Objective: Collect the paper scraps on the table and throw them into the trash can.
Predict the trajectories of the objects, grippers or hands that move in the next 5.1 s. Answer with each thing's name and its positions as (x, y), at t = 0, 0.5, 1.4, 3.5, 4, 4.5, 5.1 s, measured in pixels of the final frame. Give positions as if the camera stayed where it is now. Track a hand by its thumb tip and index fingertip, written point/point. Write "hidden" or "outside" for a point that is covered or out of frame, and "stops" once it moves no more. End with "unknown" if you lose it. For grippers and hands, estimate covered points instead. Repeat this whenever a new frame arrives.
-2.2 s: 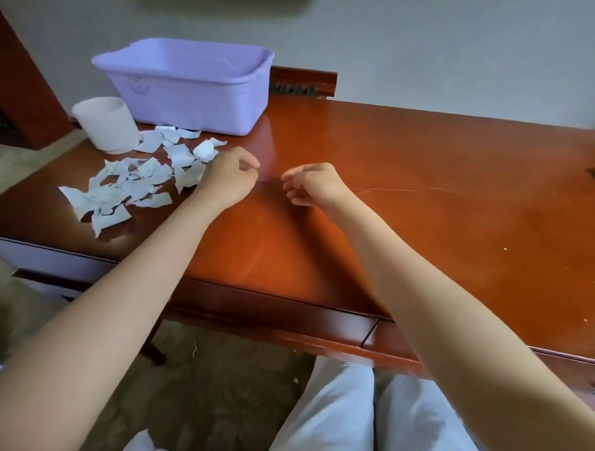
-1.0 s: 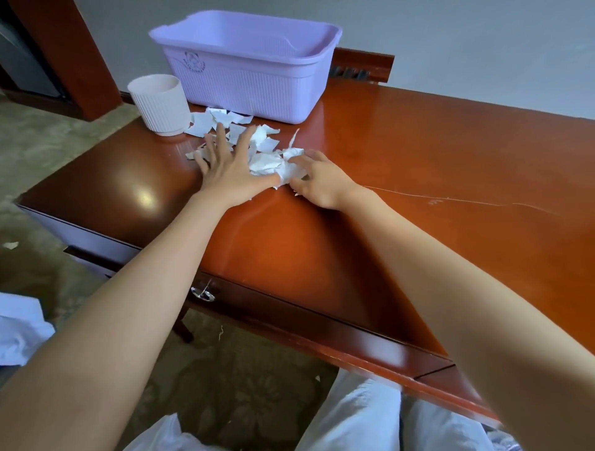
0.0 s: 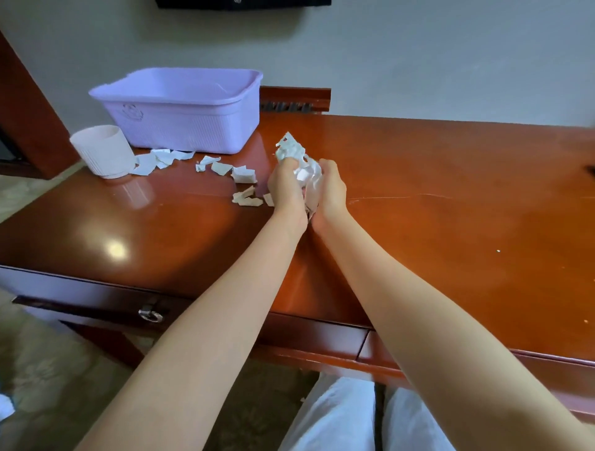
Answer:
bunch of white paper scraps: (299, 164) (395, 152) outside outside outside outside outside
left hand: (300, 166)/(306, 165) (396, 158)/(405, 156) outside outside/(543, 449) unknown
right hand: (313, 170)/(305, 173) (409, 157)/(399, 160) outside outside outside outside outside

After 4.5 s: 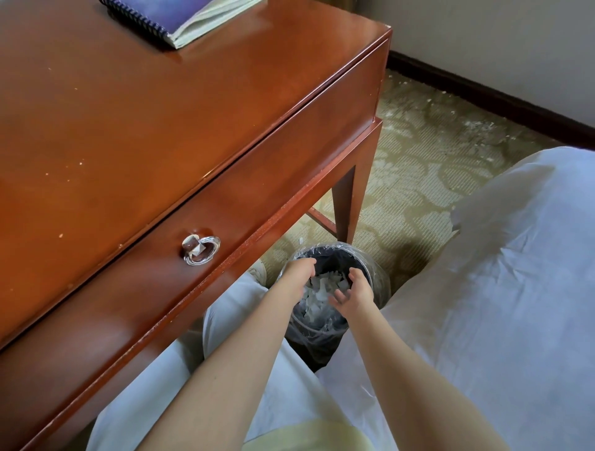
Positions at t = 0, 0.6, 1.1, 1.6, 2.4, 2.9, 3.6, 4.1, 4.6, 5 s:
left hand: (315, 265)/(312, 266) (333, 229)/(353, 202) (135, 102)/(167, 32) outside outside outside outside outside outside outside
right hand: (345, 268)/(345, 276) (384, 202)/(381, 202) (285, 91)/(272, 40) outside outside outside outside outside outside outside

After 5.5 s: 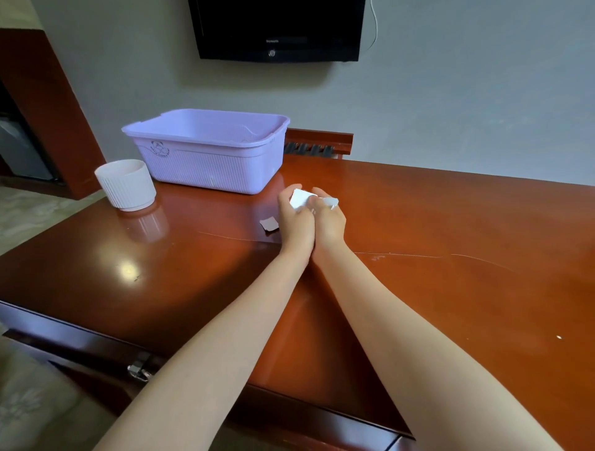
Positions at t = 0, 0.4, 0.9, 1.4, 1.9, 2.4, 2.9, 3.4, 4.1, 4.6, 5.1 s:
bunch of white paper scraps: (308, 201) (336, 210) (333, 230) (355, 250) (345, 253) (323, 269) (343, 253) (373, 256) (375, 260) (404, 261) (442, 263)
left hand: (308, 201)/(300, 185) (319, 180)/(317, 181) (269, 215)/(281, 212) (317, 229)/(296, 218) (284, 221)/(291, 220) (297, 258)/(291, 269) (325, 243)/(308, 235) (309, 248)/(299, 234) (318, 228)/(311, 237) (332, 250)/(327, 235) (386, 235)/(397, 235)
right hand: (310, 204)/(310, 193) (336, 210)/(332, 204) (358, 217)/(336, 212) (362, 238)/(342, 236) (347, 232)/(332, 237) (325, 251)/(324, 250) (350, 243)/(341, 241) (385, 244)/(375, 244) (387, 254)/(378, 246) (417, 257)/(410, 250) (456, 248)/(444, 244)

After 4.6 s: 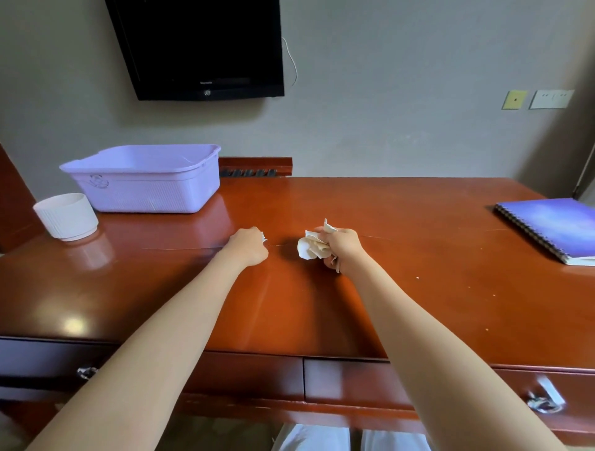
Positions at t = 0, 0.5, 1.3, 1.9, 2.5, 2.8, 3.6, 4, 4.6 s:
bunch of white paper scraps: (314, 245) (338, 240) (540, 267) outside outside outside outside outside outside
left hand: (258, 245)/(255, 235) (295, 225)/(304, 224) (511, 268)/(543, 262) outside outside outside outside outside outside
right hand: (323, 240)/(314, 233) (346, 227)/(338, 226) (542, 250)/(532, 241) outside outside outside outside outside outside

